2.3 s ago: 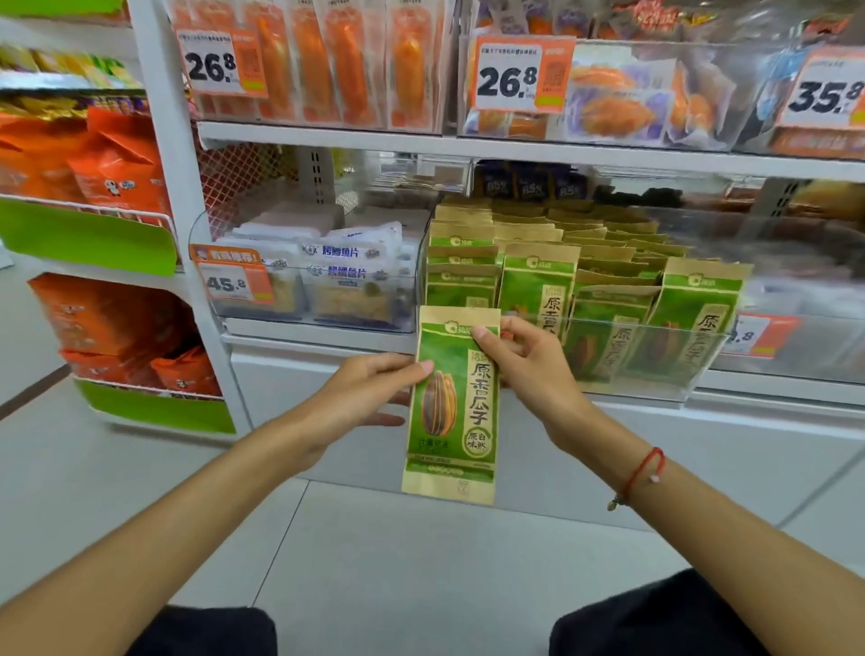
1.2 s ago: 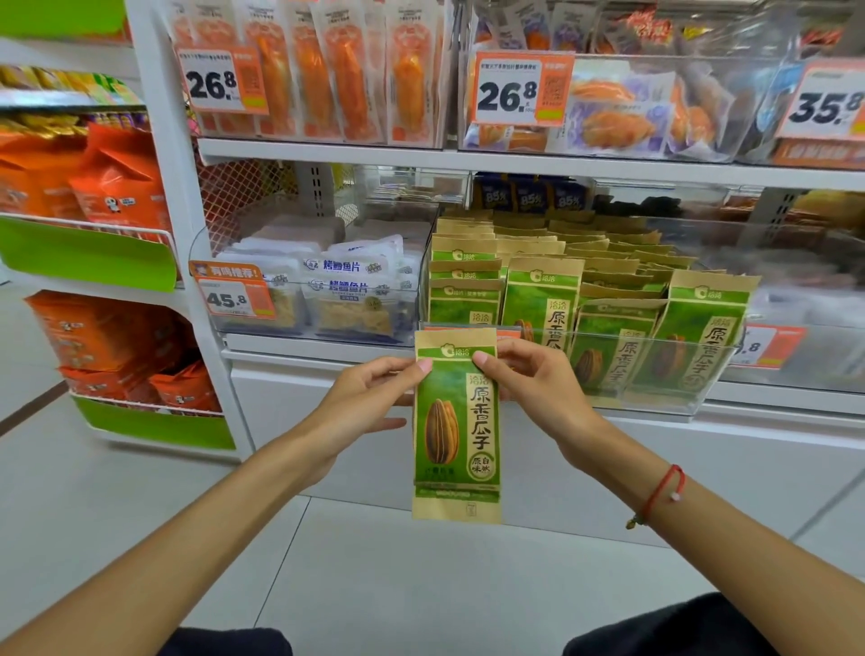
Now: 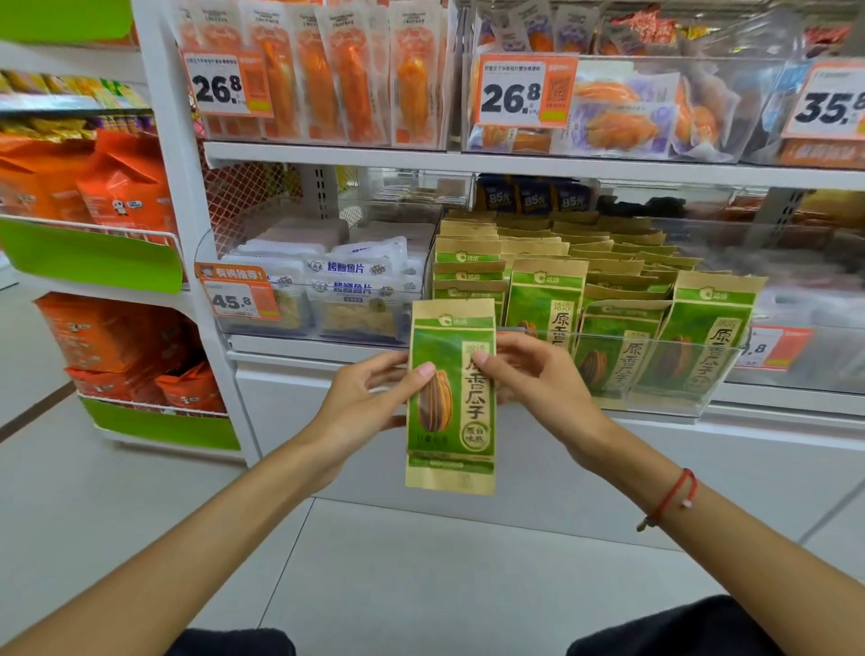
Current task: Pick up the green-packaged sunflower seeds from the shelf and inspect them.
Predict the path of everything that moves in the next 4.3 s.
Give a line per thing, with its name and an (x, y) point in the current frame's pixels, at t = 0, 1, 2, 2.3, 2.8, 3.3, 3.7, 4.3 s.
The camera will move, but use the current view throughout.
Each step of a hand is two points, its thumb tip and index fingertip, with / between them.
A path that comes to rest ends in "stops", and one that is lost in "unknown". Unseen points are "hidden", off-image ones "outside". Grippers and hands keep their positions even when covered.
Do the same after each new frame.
green sunflower seed packet: (451, 396) (448, 408) (445, 404) (426, 370) (419, 357) (447, 352) (444, 358) (445, 388)
left hand: (427, 361)/(432, 350) (468, 377)/(462, 335) (456, 369)/(445, 343) (431, 335)/(416, 325) (423, 333)/(403, 326) (406, 335)/(415, 332) (418, 331)/(409, 329) (437, 353)/(445, 341)
right hand: (474, 358)/(468, 348) (466, 358)/(448, 347) (466, 352)/(441, 358) (436, 402)/(425, 347) (447, 388)/(431, 350) (484, 354)/(474, 325) (440, 378)/(467, 314) (448, 383)/(449, 352)

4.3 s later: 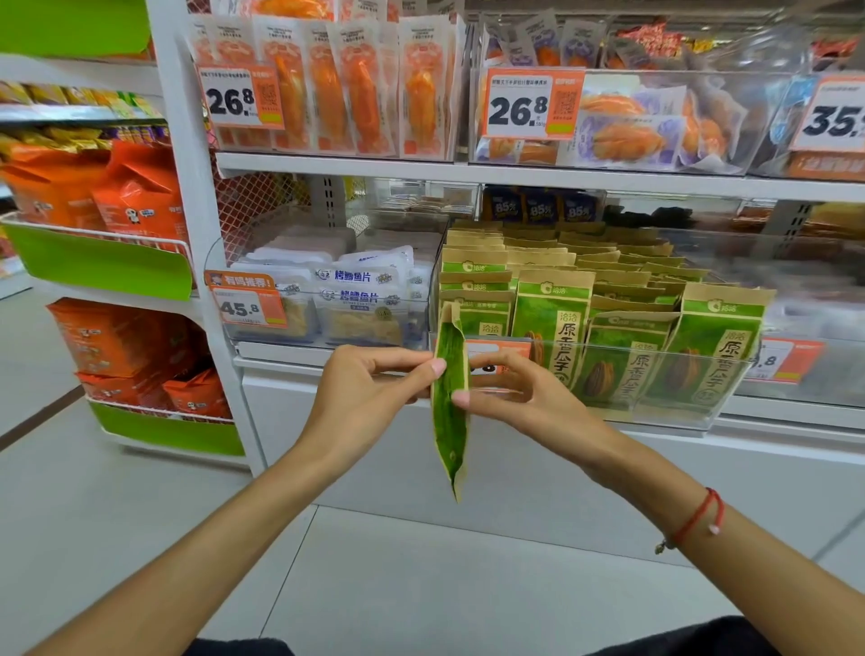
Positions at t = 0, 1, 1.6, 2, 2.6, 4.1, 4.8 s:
green sunflower seed packet: (450, 399) (442, 372) (438, 357) (446, 354) (471, 363) (561, 183) (525, 139)
left hand: (442, 364)/(451, 351) (417, 335)/(422, 326) (404, 326)/(375, 303) (431, 343)/(418, 336) (436, 347)/(452, 342) (442, 264)/(454, 248) (471, 271)/(486, 275)
right hand: (453, 394)/(454, 362) (449, 395)/(447, 365) (472, 371)/(460, 367) (482, 349)/(479, 331) (501, 342)/(497, 335) (587, 178)/(580, 162) (551, 129)/(545, 112)

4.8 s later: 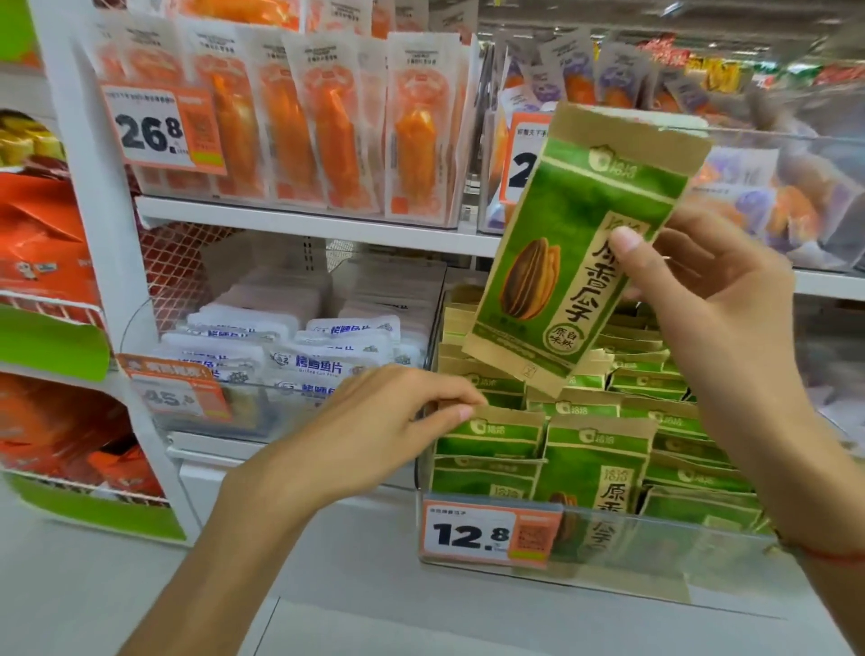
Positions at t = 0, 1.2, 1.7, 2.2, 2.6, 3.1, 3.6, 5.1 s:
green sunflower seed packet: (581, 248) (478, 415) (473, 419) (477, 412) (480, 410) (485, 419) stops
green sunflower seed packet: hidden hidden hidden (474, 371) (484, 364) (532, 320) (505, 614) outside
left hand: (481, 410)/(501, 410) (447, 399)/(460, 392) (450, 414)/(455, 405) (457, 396)/(463, 393) (452, 399)/(458, 396) (410, 370)/(425, 345) (434, 607)/(422, 507) (423, 624)/(434, 583)
right hand: (621, 231)/(615, 207) (490, 402)/(485, 393) (486, 410)/(481, 403) (481, 374)/(497, 372) (489, 352)/(498, 354) (587, 248)/(581, 240) (585, 494)/(584, 496) (503, 570)/(487, 580)

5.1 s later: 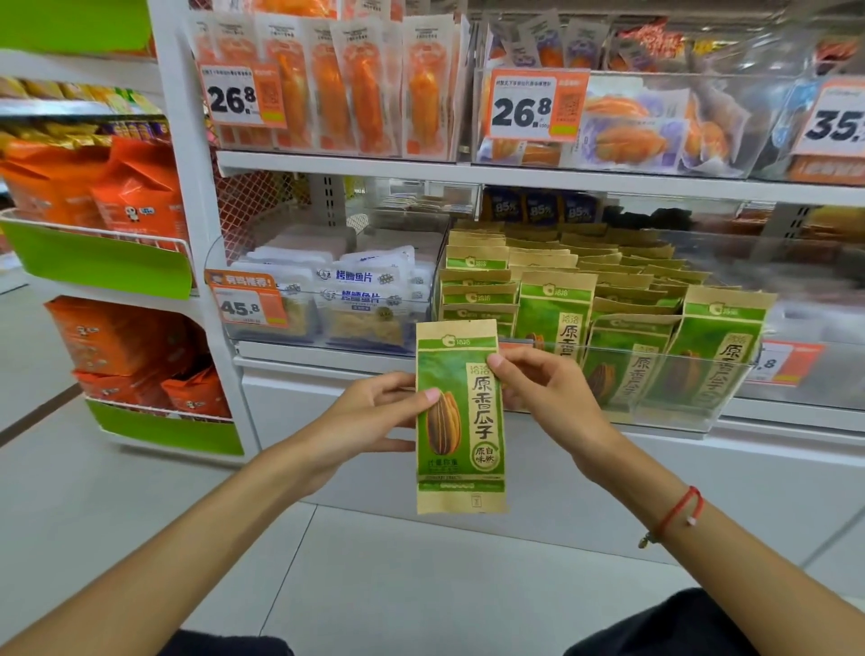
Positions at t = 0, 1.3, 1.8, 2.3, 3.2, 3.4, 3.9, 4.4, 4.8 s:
green sunflower seed packet: (459, 417) (447, 436) (453, 437) (446, 432) (427, 383) (432, 374) (453, 388) (473, 416) (461, 444)
left hand: (439, 387)/(445, 378) (439, 378)/(443, 364) (466, 392)/(444, 372) (459, 379)/(465, 384) (419, 346)/(421, 352) (398, 357)/(401, 348) (433, 364)/(421, 352) (438, 373)/(441, 376) (451, 392)/(451, 394)
right hand: (489, 358)/(479, 363) (461, 377)/(452, 376) (466, 379)/(447, 379) (462, 369)/(440, 367) (460, 419)/(434, 392) (480, 402)/(462, 375) (479, 354)/(477, 357) (492, 359)/(485, 367) (446, 375)/(461, 362)

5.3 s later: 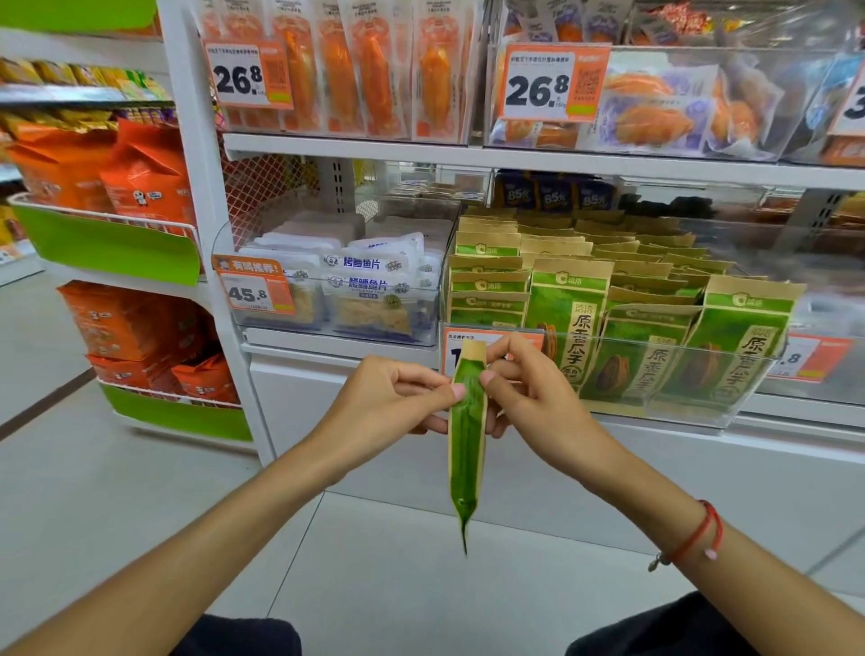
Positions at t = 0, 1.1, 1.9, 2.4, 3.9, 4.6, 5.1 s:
green sunflower seed packet: (468, 440) (431, 388) (447, 358) (449, 342) (474, 129) (467, 180) (486, 230)
left hand: (467, 385)/(466, 389) (389, 322)/(389, 324) (435, 353)/(424, 344) (450, 333)/(454, 334) (460, 166)/(464, 130) (444, 185)/(446, 153) (466, 215)/(476, 205)
right hand: (480, 371)/(480, 372) (471, 394)/(442, 364) (472, 376)/(466, 359) (465, 369)/(463, 339) (523, 144)/(524, 123) (500, 183)/(494, 189) (488, 215)/(485, 209)

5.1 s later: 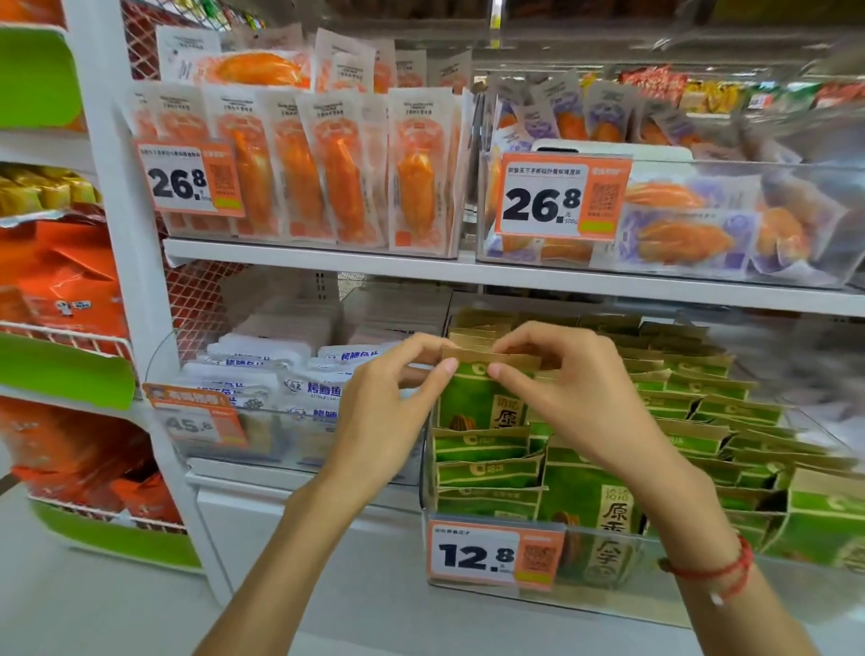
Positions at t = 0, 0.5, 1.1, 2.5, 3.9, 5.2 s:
green sunflower seed packet: hidden hidden (480, 375) (527, 279) outside (421, 577)
left hand: (456, 361)/(468, 353) (462, 373)/(473, 368) (458, 382)/(467, 377) (469, 322)/(433, 254) (417, 600)/(425, 587) (386, 551)/(394, 528)
right hand: (485, 363)/(480, 357) (496, 379)/(486, 372) (490, 377)/(486, 378) (578, 211)/(576, 206) (491, 564)/(480, 570) (459, 637)/(473, 537)

